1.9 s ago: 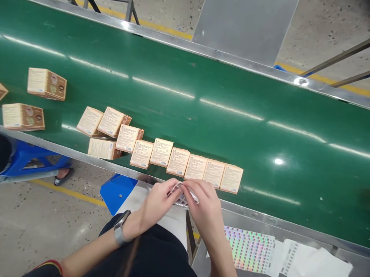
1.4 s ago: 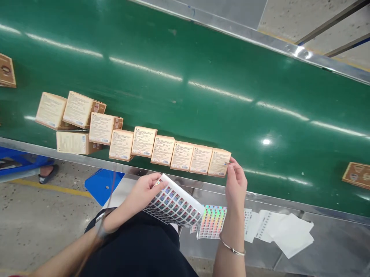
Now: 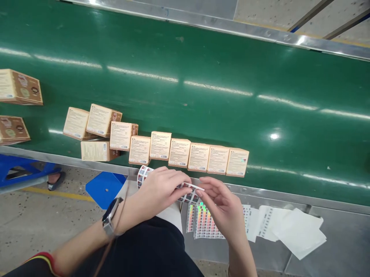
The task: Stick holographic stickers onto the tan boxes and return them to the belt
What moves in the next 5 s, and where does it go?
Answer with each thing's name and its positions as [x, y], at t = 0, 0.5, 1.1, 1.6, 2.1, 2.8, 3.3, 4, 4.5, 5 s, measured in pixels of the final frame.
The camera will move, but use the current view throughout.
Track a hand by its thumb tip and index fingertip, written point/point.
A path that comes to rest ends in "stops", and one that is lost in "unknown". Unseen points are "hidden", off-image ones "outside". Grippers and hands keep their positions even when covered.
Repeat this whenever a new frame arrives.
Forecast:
holographic sticker sheet: [173, 189] [174, 192] [148, 180] [138, 179] [131, 177] [98, 204] [104, 220] [119, 257] [119, 241] [118, 180]
left hand: [192, 188]/[191, 189] [188, 187]/[183, 192] [165, 177]/[161, 183] [155, 176]/[152, 183] [140, 174]/[142, 178] [108, 200]/[106, 204] [113, 213]/[111, 217] [128, 240]/[126, 242] [128, 227]/[126, 230] [106, 169]/[108, 168]
right hand: [199, 191]/[199, 182] [201, 193]/[198, 188] [229, 159]/[228, 163] [226, 155]/[233, 159] [213, 163]/[225, 157] [117, 206]/[113, 202] [180, 192]/[182, 193] [208, 129]/[209, 133] [209, 135]/[225, 125] [147, 152]/[142, 135]

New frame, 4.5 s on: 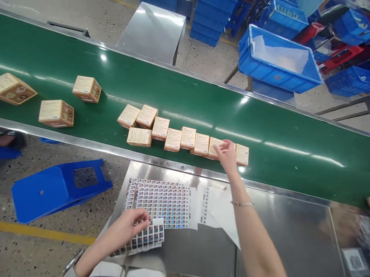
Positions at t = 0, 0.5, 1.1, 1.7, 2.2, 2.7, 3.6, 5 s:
holographic sticker sheet: [140, 237] [147, 171] [82, 209] [131, 152] [164, 134] [170, 142] hidden [170, 222]
tan box: [139, 137] [139, 137] [113, 122] [134, 122] [157, 113] [188, 130] [225, 135] [225, 135]
tan box: [201, 144] [201, 144] [201, 144] [201, 144] [231, 153] [229, 154] [226, 157] [226, 157]
tan box: [188, 138] [188, 138] [188, 138] [188, 138] [188, 138] [217, 139] [228, 134] [234, 141]
tan box: [129, 116] [129, 116] [129, 116] [129, 116] [173, 118] [195, 116] [241, 93] [241, 93]
left hand: [151, 220]/[146, 227] [142, 159]/[139, 163] [75, 196]/[76, 204] [121, 130]/[123, 135] [158, 113]/[160, 115] [169, 128]/[168, 131] [161, 221]/[154, 219] [177, 221]/[171, 219]
right hand: [214, 144]/[223, 140] [168, 155]/[166, 140] [116, 128]/[119, 103] [209, 143]/[215, 139] [220, 152]/[228, 155] unknown

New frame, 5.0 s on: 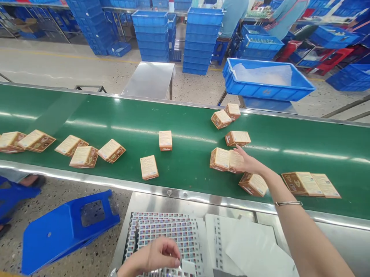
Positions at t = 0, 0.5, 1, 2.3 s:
holographic sticker sheet: [176, 272] [180, 272] outside [129, 206]
tan box: [220, 159] [220, 159] [220, 159] [152, 172]
tan box: [254, 184] [251, 171] [247, 159] [186, 178]
tan box: [236, 161] [246, 161] [235, 160] [151, 181]
left hand: [183, 270]/[178, 266] [184, 269]/[178, 264] [186, 273]/[182, 271] [140, 186]/[141, 187]

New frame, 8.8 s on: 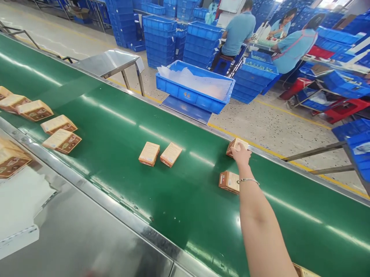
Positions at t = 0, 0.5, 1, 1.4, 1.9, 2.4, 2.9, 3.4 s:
holographic sticker sheet: hidden hidden outside [170, 191] [184, 190] [141, 232] outside outside
tan box: [237, 148] [180, 164] [180, 164] [188, 163] [195, 168] [130, 240] outside outside
tan box: [230, 182] [230, 182] [211, 181] [212, 179] [217, 187] outside outside [22, 198]
tan box: [171, 154] [171, 154] [171, 154] [203, 172] [214, 177] [185, 210] [89, 196] [82, 182]
tan box: [149, 153] [149, 153] [149, 153] [170, 161] [185, 159] [119, 213] outside outside
right hand: [231, 148]/[239, 144] [207, 168]/[225, 160] [211, 188]/[215, 166] [206, 178]/[222, 167] [215, 182]/[224, 175] unknown

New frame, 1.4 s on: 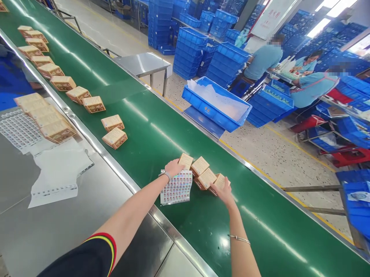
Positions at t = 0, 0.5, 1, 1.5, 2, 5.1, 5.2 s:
holographic sticker sheet: [176, 187] [188, 189] [154, 211] [46, 189] [45, 166] outside outside
tan box: [200, 166] [205, 172] [162, 207] [49, 165] [56, 146] hidden hidden
tan box: [219, 184] [224, 189] [181, 267] [59, 191] [73, 160] hidden hidden
tan box: [206, 178] [213, 185] [173, 228] [60, 183] [65, 157] hidden hidden
tan box: [186, 162] [197, 163] [152, 188] [29, 151] [38, 136] hidden hidden
left hand: [184, 165]/[181, 163] [197, 169]/[195, 167] [157, 188]/[156, 181] [62, 155]/[67, 152] [67, 140]/[70, 137] outside outside
right hand: [209, 183]/[224, 178] [217, 188]/[225, 185] unknown

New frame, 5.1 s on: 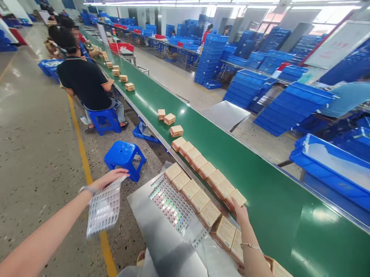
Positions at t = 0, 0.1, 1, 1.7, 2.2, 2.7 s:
holographic sticker sheet: [105, 206] [123, 186] [174, 154] [133, 190] [132, 205] hidden
row of tan boxes: [207, 170] [208, 170] [217, 170] [191, 226] [186, 231] hidden
left hand: [132, 175]/[130, 174] [146, 162]/[143, 161] [189, 144]/[185, 144] [152, 181]/[153, 177] [147, 177]/[147, 176] unknown
right hand: [231, 195]/[236, 197] [232, 196]/[237, 198] [247, 198]/[253, 203] outside unknown

